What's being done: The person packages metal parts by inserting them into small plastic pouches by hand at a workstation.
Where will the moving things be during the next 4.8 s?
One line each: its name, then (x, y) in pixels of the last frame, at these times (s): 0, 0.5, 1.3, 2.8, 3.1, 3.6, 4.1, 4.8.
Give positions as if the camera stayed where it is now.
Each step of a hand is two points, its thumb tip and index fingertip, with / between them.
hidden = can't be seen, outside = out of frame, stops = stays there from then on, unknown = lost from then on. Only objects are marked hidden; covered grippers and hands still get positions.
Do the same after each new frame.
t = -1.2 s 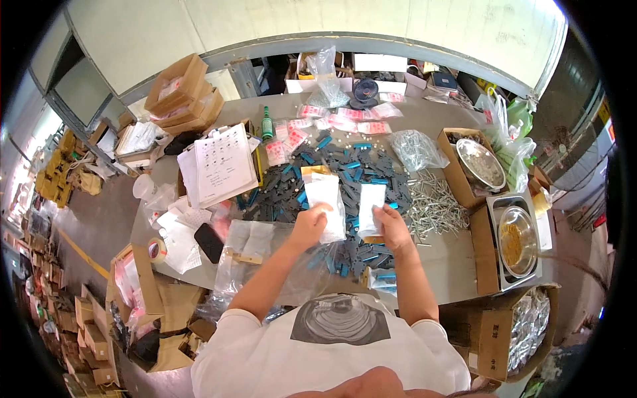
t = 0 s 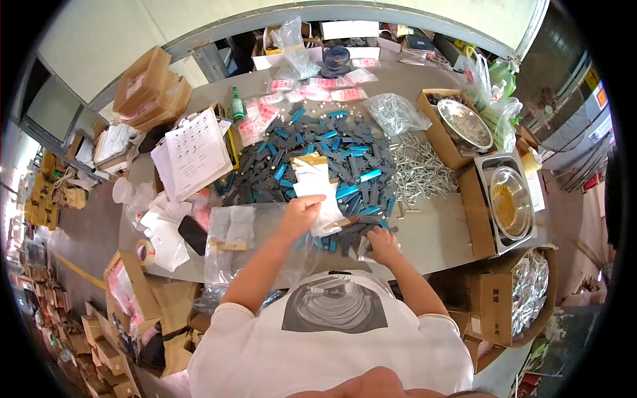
stack of white plastic pouches: (317, 194) (328, 184) (322, 175) (325, 183) (331, 187) (299, 188) (301, 192) (297, 201)
single white plastic pouch: (364, 247) (339, 205) hidden hidden hidden hidden hidden hidden
clear pouch with blue metal part: (368, 253) (368, 253) (368, 253) (352, 230) (344, 225) (326, 189) (324, 190) (328, 182)
left hand: (320, 205)/(324, 199) (336, 213)/(334, 211) (331, 197)/(323, 200) (332, 215)/(332, 210) (338, 221)/(332, 222) (312, 196)/(327, 198) (313, 201)/(328, 202) (302, 202)/(313, 204)
right hand: (368, 255)/(370, 237) (349, 209)/(339, 202) (345, 166)/(345, 170) (366, 229)/(368, 225) (355, 211)/(358, 203) (338, 221)/(348, 199) (339, 219)/(346, 205) (347, 213)/(353, 207)

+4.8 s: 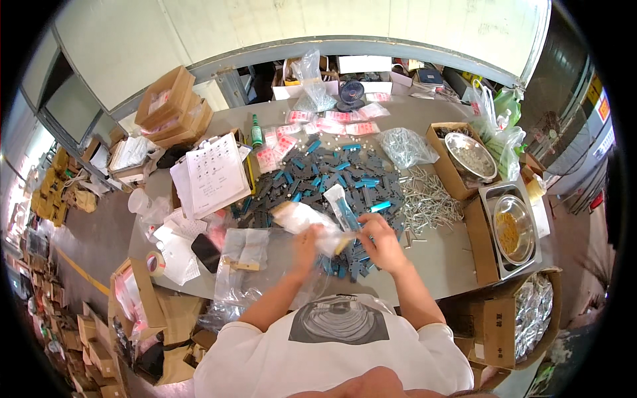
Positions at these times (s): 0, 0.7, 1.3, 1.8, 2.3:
stack of white plastic pouches: (311, 227) (334, 207) (338, 230) (255, 251) (216, 374)
clear pouch with blue metal part: (341, 210) (355, 209) (339, 201) (256, 232) hidden
left hand: (316, 228)/(325, 231) (349, 237)/(341, 241) (334, 215)/(339, 218) (265, 257)/(258, 255) (230, 374)/(217, 372)
right hand: (357, 239)/(363, 234) (357, 219)/(357, 221) (370, 194)/(363, 195) (370, 229)/(370, 233) (316, 263)/(306, 254)

